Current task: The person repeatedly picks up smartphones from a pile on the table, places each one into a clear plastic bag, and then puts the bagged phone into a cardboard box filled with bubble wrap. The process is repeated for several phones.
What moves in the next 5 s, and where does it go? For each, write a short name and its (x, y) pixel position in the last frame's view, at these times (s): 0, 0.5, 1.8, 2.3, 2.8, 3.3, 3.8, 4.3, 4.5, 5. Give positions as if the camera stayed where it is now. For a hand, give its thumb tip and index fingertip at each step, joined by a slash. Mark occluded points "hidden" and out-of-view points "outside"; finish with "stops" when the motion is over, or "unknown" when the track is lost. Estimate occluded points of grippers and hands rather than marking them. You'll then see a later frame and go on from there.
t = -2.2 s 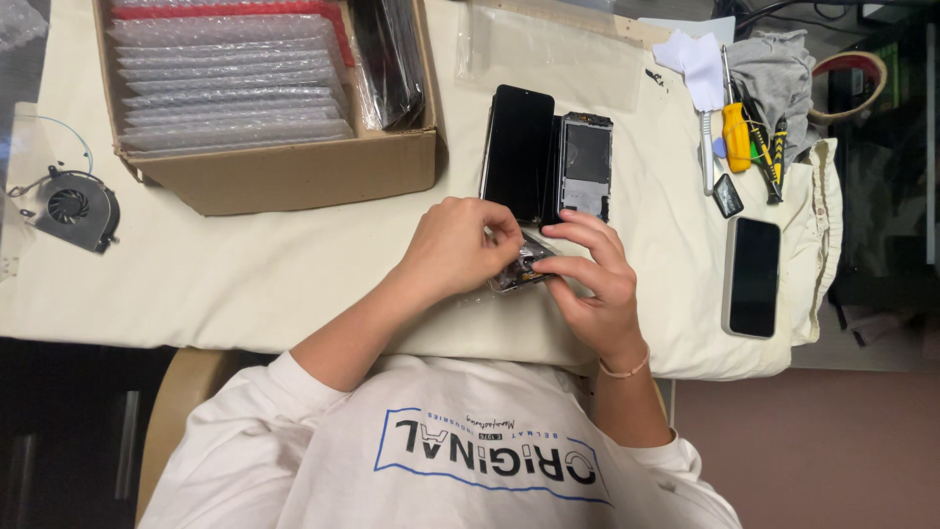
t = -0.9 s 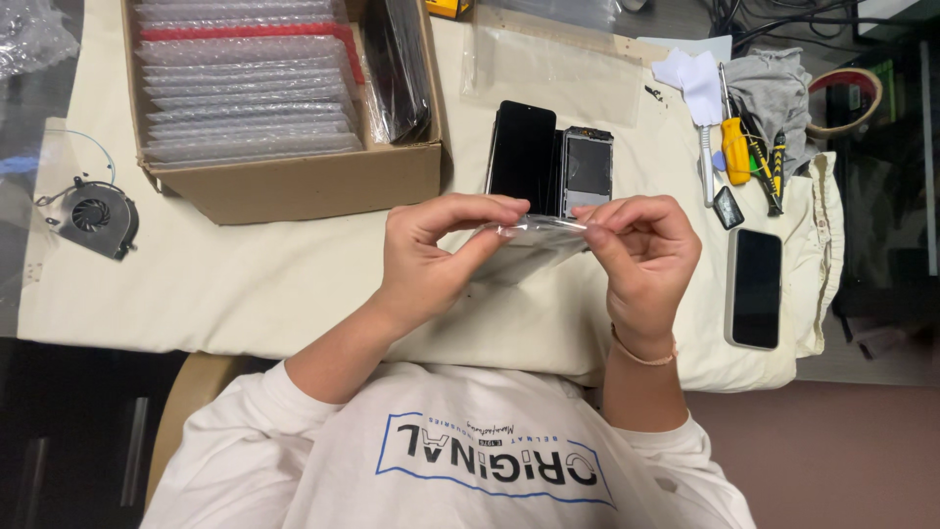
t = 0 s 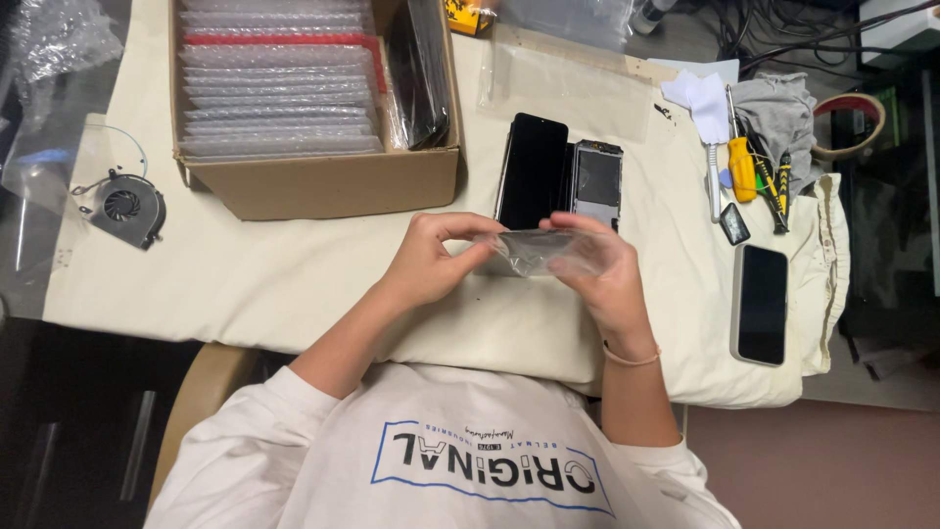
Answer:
dark smartphone: (532, 256) (535, 251) (523, 251) (415, 43) (443, 108) (437, 132) (433, 66) (433, 66) (433, 66) hidden
clear plastic bag: (535, 253) (541, 242) (516, 248) (412, 44) (440, 109) (436, 133) (431, 67) (431, 67) (431, 67) hidden
clear plastic bag: hidden hidden hidden hidden hidden hidden hidden (554, 75) (558, 80) (627, 151)
left hand: (493, 246)/(506, 230) (512, 230)/(504, 178) (483, 237)/(488, 225) (487, 235)/(512, 228) (486, 229)/(513, 221) (488, 232)/(517, 219) (490, 232)/(517, 221) (491, 231)/(517, 217) (489, 226)/(516, 214) (535, 192)/(527, 101)
right hand: (542, 266)/(553, 217) (570, 231)/(563, 247) (551, 254)/(556, 257) (449, 10)/(458, 9) (405, 50)/(419, 40) (427, 21)/(421, 30) (443, 24)/(451, 4) (610, 86)/(625, 83) (630, 81)/(637, 83) (652, 116)/(700, 94)

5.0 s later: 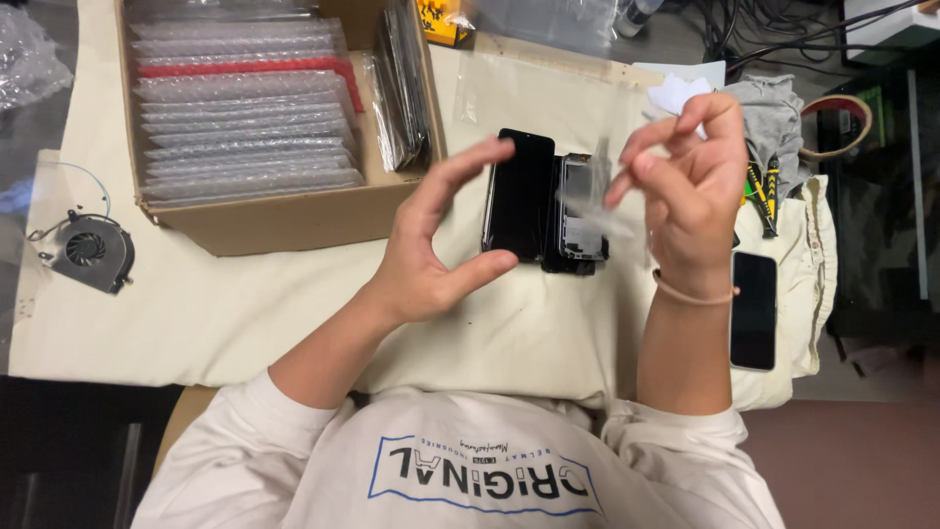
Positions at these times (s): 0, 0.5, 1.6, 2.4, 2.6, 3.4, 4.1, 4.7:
gray phone with exposed back: (583, 207) (583, 207) (669, 197) (612, 211) (587, 232) (562, 252) (553, 268) (557, 285)
clear plastic bag: (609, 191) (526, 292) (511, 283) (497, 305) (494, 304) (517, 289) (536, 286) (550, 285)
left hand: (513, 252)/(500, 154) (517, 228)/(537, 217) (538, 225)/(544, 208) (543, 246)/(551, 232) (556, 253)/(569, 240) (543, 253)/(560, 234) (529, 268)/(552, 240) (552, 261)/(571, 246)
right hand: (635, 154)/(684, 133) (551, 243)/(570, 213) (707, 207)/(724, 206) (641, 193)/(660, 158) (602, 219)/(618, 179) (569, 263)/(577, 239) (571, 264)/(579, 235) (574, 303)/(602, 216)

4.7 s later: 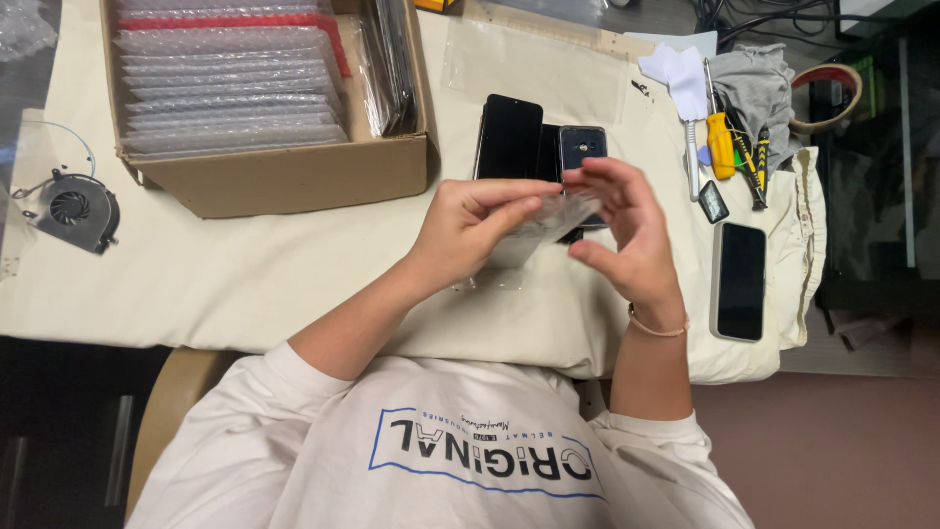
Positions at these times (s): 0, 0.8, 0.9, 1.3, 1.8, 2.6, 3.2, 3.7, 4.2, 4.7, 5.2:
gray phone with exposed back: (540, 228) (522, 245) (526, 240) (536, 222) (508, 258) (426, 16) (387, 44) (393, 63) (393, 63) (393, 63) hidden
clear plastic bag: (535, 232) (522, 241) (526, 235) (534, 219) (504, 256) (426, 16) (385, 45) (393, 63) (393, 63) (393, 63) hidden
clear plastic bag: hidden hidden hidden hidden hidden hidden hidden hidden (550, 75) (575, 59) (562, 256)
left hand: (535, 204)/(555, 188) (499, 225)/(507, 231) (499, 216)/(501, 228) (540, 277)/(547, 232) (500, 231)/(508, 216) (469, 193)/(522, 218) (468, 191)/(520, 218) (469, 197)/(519, 216) (478, 211)/(524, 220) (482, 220)/(524, 217) (563, 243)/(590, 202)
right hand: (559, 249)/(588, 163) (555, 217)/(544, 232) (567, 208)/(554, 233) (545, 216)/(545, 212) (540, 245)/(541, 240) outside outside outside (608, 105)/(623, 107) (670, 41)/(662, 42) (576, 216)/(561, 204)

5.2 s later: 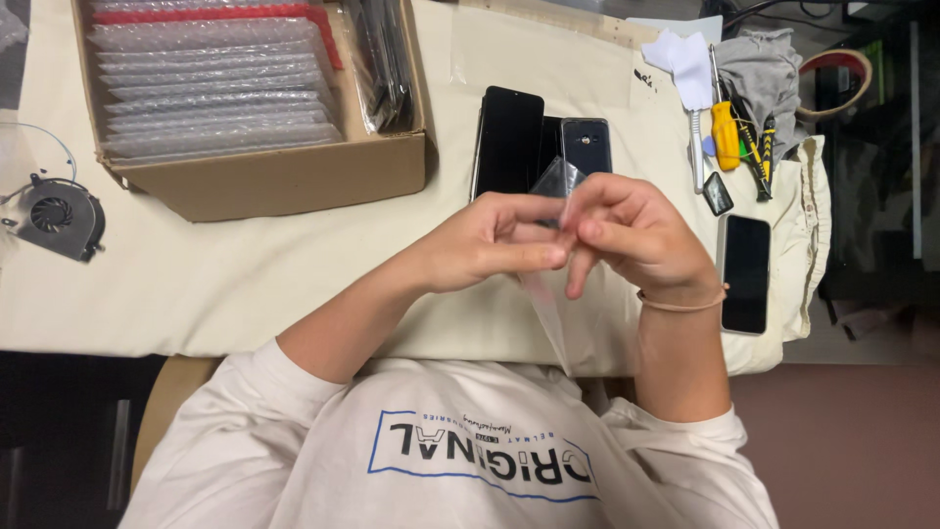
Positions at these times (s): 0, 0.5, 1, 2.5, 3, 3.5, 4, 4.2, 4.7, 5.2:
navy blue smartphone: (586, 154) (586, 154) (586, 154) (619, 172) (628, 174) (607, 188) (601, 198) (589, 205) (548, 213) (515, 219)
clear plastic bag: (566, 272) (537, 280) (503, 274) (492, 272) (491, 274) (491, 271) (487, 270) (488, 270) (492, 281) (496, 252)
left hand: (567, 261)/(594, 216) (520, 273)/(515, 281) (512, 210)/(519, 199) (520, 208)/(531, 186) (517, 212)/(530, 189) (519, 204)/(534, 189) (514, 200)/(533, 185) (536, 228)/(545, 198) (530, 209)/(534, 187) (505, 198)/(507, 177)
right hand: (580, 229)/(564, 216) (557, 205)/(552, 191) (534, 212)/(531, 191) (650, 162)/(668, 148) (658, 164)/(673, 148) (639, 174)/(653, 159) (622, 191)/(629, 172) (604, 199)/(606, 180) (545, 210)/(552, 169) (542, 211)/(560, 174)

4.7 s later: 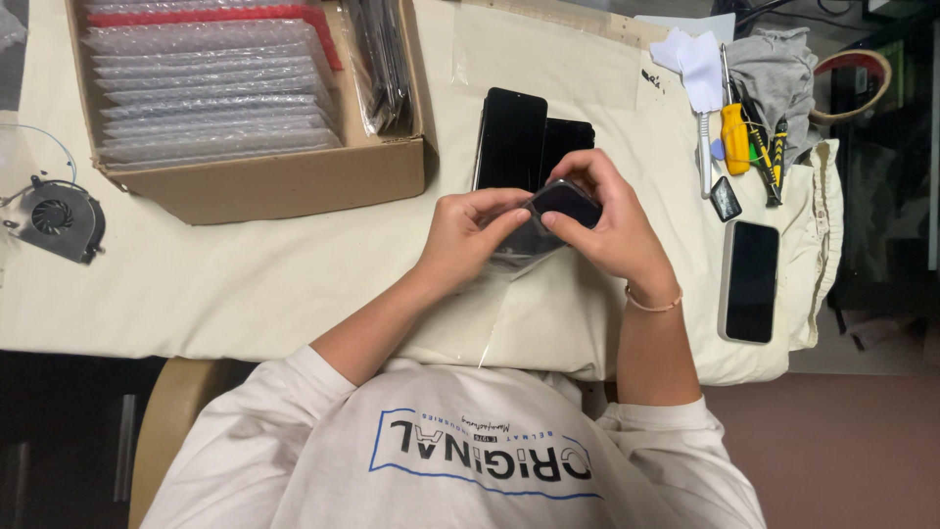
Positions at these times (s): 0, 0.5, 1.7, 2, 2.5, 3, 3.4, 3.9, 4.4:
navy blue smartphone: (551, 217) (517, 224) (508, 277) (504, 284) (510, 261) (477, 249) (502, 140) (373, 55) (386, 93)
clear plastic bag: (492, 287) (497, 256) (511, 263) (505, 278) (507, 255) (478, 249) (499, 141) (369, 57) (383, 94)
left hand: (532, 214)/(536, 191) (507, 203)/(509, 181) (496, 317)/(500, 216) (472, 271)/(486, 255) (497, 350)/(515, 300) (469, 241)/(467, 228) (452, 204)/(480, 218) (471, 230)/(493, 255) (472, 234)/(489, 260)
right hand: (547, 215)/(555, 173) (545, 216)/(564, 178) (529, 266)/(530, 257) (545, 257)/(546, 234) (530, 239)/(530, 187) (496, 281)/(501, 241) (526, 117)/(558, 151) outside/(354, 5) outside

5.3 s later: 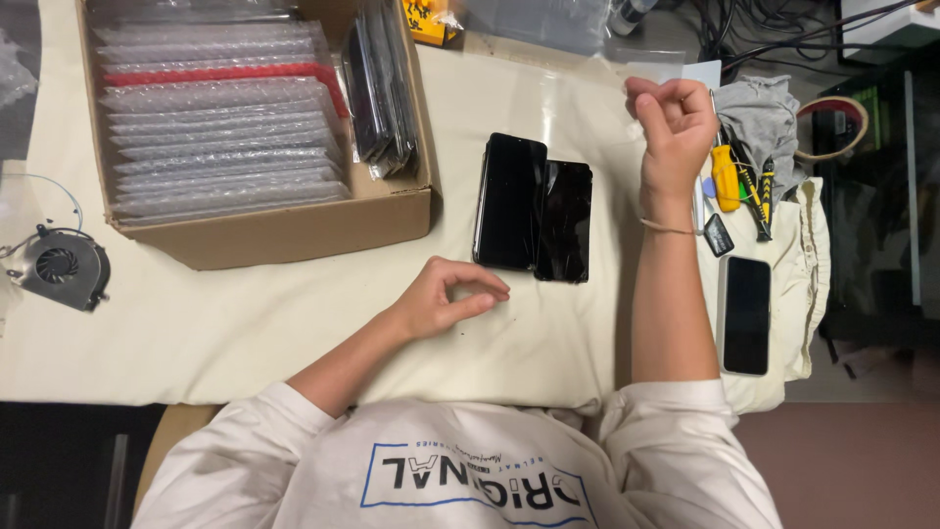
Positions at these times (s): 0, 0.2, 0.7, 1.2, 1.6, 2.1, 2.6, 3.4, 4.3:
large black smartphone: (510, 201) (510, 201) (510, 201) (510, 201) (518, 176) (585, 146) (603, 146) (600, 168) (596, 231)
clear plastic bag: (617, 81) (603, 170) (524, 308) (512, 304) (494, 271) (487, 278) (492, 281) (481, 293) (486, 301)
left hand: (494, 302)/(507, 291) (515, 282)/(511, 226) (507, 230)/(515, 217) (490, 223)/(497, 209) (478, 179)/(498, 167) (494, 218)/(500, 199) (512, 233)/(516, 209) (495, 217)/(513, 204) (509, 249)/(522, 221)
right hand: (639, 93)/(658, 96) (648, 138)/(671, 125) (542, 242)/(549, 230) (562, 209)/(564, 213) (518, 198)/(553, 189) (598, 157)/(613, 150) (606, 167)/(633, 143) (607, 177)/(630, 150) (648, 272)/(638, 177)

